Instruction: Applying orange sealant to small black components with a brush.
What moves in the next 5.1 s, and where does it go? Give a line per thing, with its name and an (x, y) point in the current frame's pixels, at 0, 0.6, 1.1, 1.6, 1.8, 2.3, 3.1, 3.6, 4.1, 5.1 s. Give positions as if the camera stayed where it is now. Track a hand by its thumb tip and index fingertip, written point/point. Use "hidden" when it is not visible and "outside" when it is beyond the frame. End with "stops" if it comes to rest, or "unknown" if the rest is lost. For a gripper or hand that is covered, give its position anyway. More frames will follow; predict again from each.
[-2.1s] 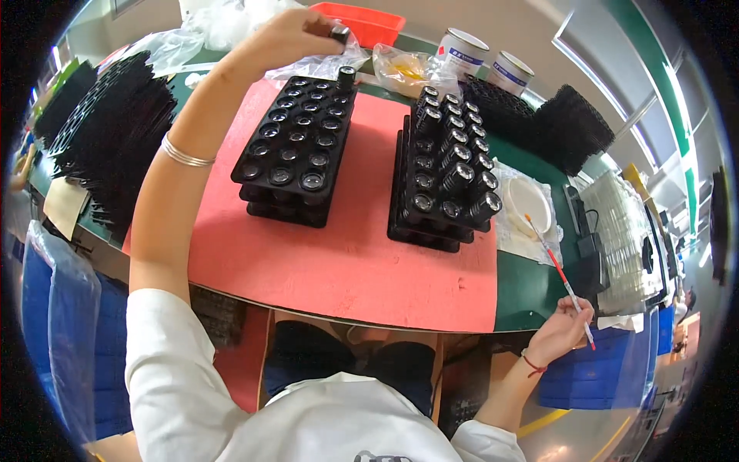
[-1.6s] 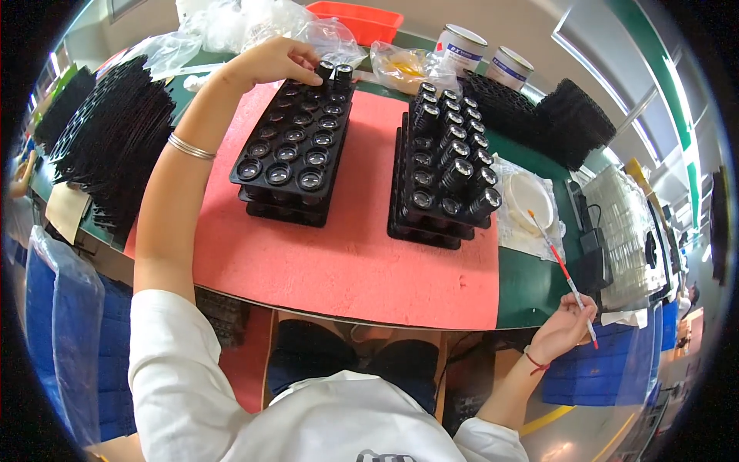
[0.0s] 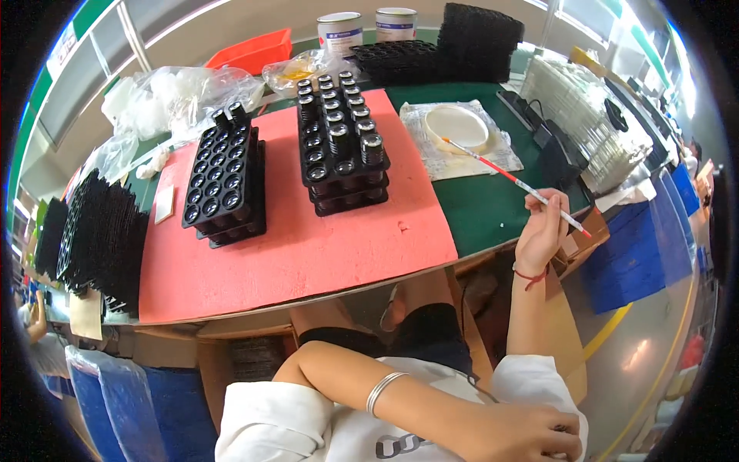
red and silver paintbrush: (516, 181) (511, 184) (512, 184) (514, 189) (511, 190) (511, 188) (519, 179) (515, 96) (496, 87) (513, 85)
black cylindrical lens component: (339, 140) (339, 140) (339, 140) (339, 140) (339, 140) (339, 140) (335, 139) (382, 254) (386, 234) (384, 234)
left hand: outside outside (483, 363)/(488, 355) (369, 310)/(370, 302) (350, 304)/(344, 295) (361, 330)/(365, 313) (336, 153)/(315, 137) (378, 267)/(383, 236) (379, 257)/(385, 229) (376, 255)/(378, 231)
right hand: (559, 197)/(544, 194) (552, 192)/(538, 190) (554, 193)/(538, 191) (551, 201)/(537, 197) (551, 205)/(537, 198) (550, 207)/(537, 199) (552, 196)/(538, 186) (523, 86)/(517, 91) (501, 71)/(496, 83) (519, 62)/(515, 80)

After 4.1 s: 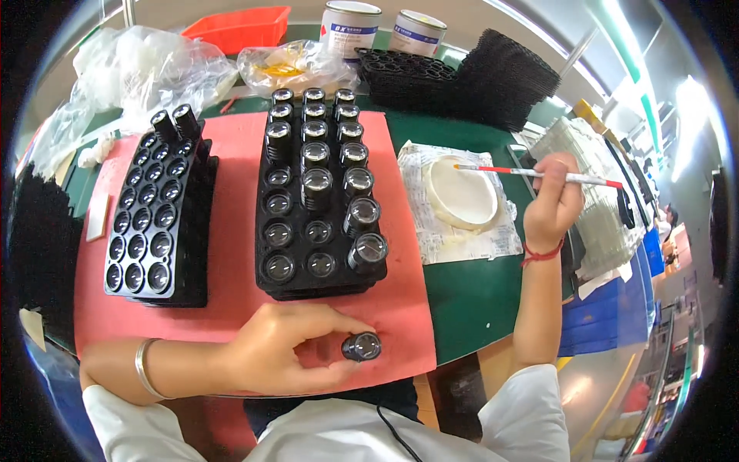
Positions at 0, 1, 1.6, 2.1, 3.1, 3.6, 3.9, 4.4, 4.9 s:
red and silver paintbrush: (538, 173) (555, 173) (558, 173) (563, 175) (536, 171) (521, 153) (525, 236) (487, 271) (491, 258)
black cylindrical lens component: (361, 346) (360, 347) (359, 346) (359, 346) (358, 340) (357, 337) (356, 323) stops
right hand: (554, 158)/(539, 166) (574, 151)/(558, 165) (592, 154)/(567, 164) (592, 153)/(571, 166) (583, 148)/(562, 158) (584, 153)/(571, 156) (597, 185)/(582, 194) (586, 206)/(566, 219) (580, 202)/(560, 214)

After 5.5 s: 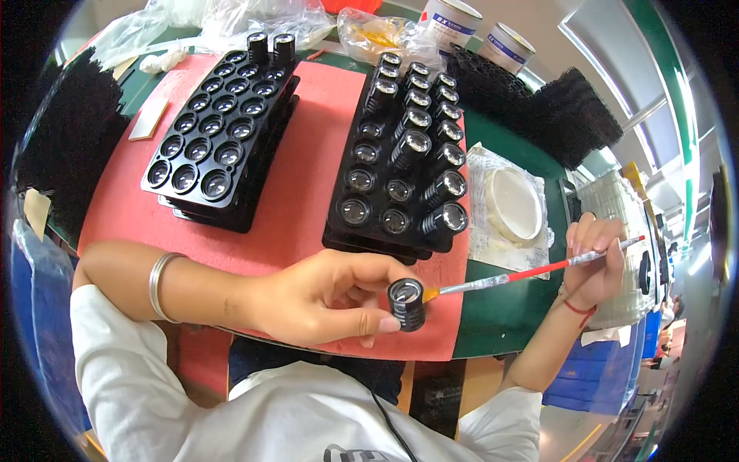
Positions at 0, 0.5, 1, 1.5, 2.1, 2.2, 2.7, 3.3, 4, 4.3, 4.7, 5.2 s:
red and silver paintbrush: (536, 271) (593, 254) (592, 247) (587, 250) (578, 180) (588, 197) (606, 223) (571, 240) (534, 274) (537, 271) (542, 268) (586, 253)
black cylindrical lens component: (406, 304) (407, 360) (229, 41) (230, 49) stops
black cylindrical lens component: (446, 221) (446, 221) (446, 221) (446, 221) (446, 221) (446, 221) (419, 318) (420, 307) (419, 299) (421, 300) (421, 302) (375, 401)
left hand: (396, 325)/(419, 305) (368, 381)/(405, 328) (226, 50)/(221, 43) (231, 47)/(231, 27) (393, 312)/(453, 248) (396, 301)/(452, 240) (393, 337)/(418, 298) (403, 341)/(413, 300) (410, 337)/(412, 300) (418, 330)/(419, 300) (405, 332)/(426, 296) (339, 393)/(390, 365)
right hand: (620, 241)/(600, 248) (626, 217)/(618, 225) (623, 213)/(616, 220) (625, 212)/(617, 220) (630, 214)/(621, 198) (637, 220)/(623, 205) (626, 206)/(607, 211) (647, 221)/(631, 230) (626, 254)/(602, 256) (625, 249)/(602, 252) (628, 246)/(603, 251) (639, 217)/(626, 232)

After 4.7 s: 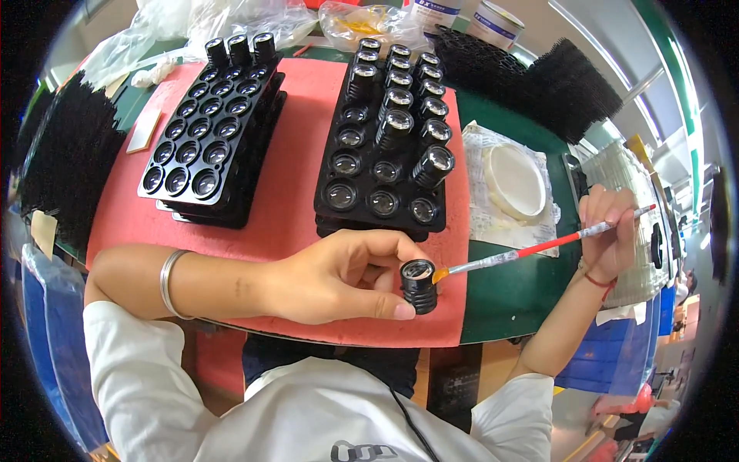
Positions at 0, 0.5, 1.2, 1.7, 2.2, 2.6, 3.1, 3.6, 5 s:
red and silver paintbrush: (547, 245) (593, 226) (593, 204) (590, 201) (590, 168) (615, 207) (605, 198) (592, 195) (552, 252)
black cylindrical lens component: (418, 286) (361, 393) (255, 62) stops
black cylindrical lens component: (395, 128) (395, 128) (395, 128) (395, 128) (395, 128) (399, 124) (405, 298) (419, 295) (417, 273)
left hand: (404, 319)/(424, 280) (328, 384)/(378, 353) (254, 77)/(245, 58) (251, 76)/(242, 59) (357, 219)/(403, 150) (369, 214)/(414, 162) (389, 317)/(406, 277) (405, 323)/(421, 291) (406, 304)/(433, 268)
right hand: (636, 215)/(610, 222) (645, 186)/(633, 202) (639, 181)/(629, 198) (641, 182)/(631, 198) (648, 188)/(625, 182) (633, 182)/(620, 184) (634, 175)/(608, 190) (664, 206)/(645, 221) (644, 235)/(620, 238)

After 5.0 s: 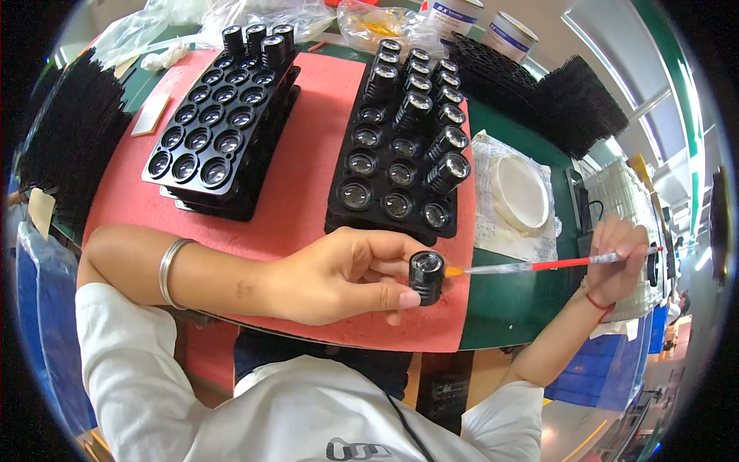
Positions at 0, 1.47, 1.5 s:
red and silver paintbrush: (554, 264) (607, 199) (606, 199)
black cylindrical lens component: (426, 277) (248, 52) (247, 52)
left hand: (413, 307)/(441, 273) (246, 66)/(230, 53) (247, 66)/(230, 53)
right hand: (644, 253)/(620, 255) (649, 211)/(638, 221) (649, 213)/(638, 221)

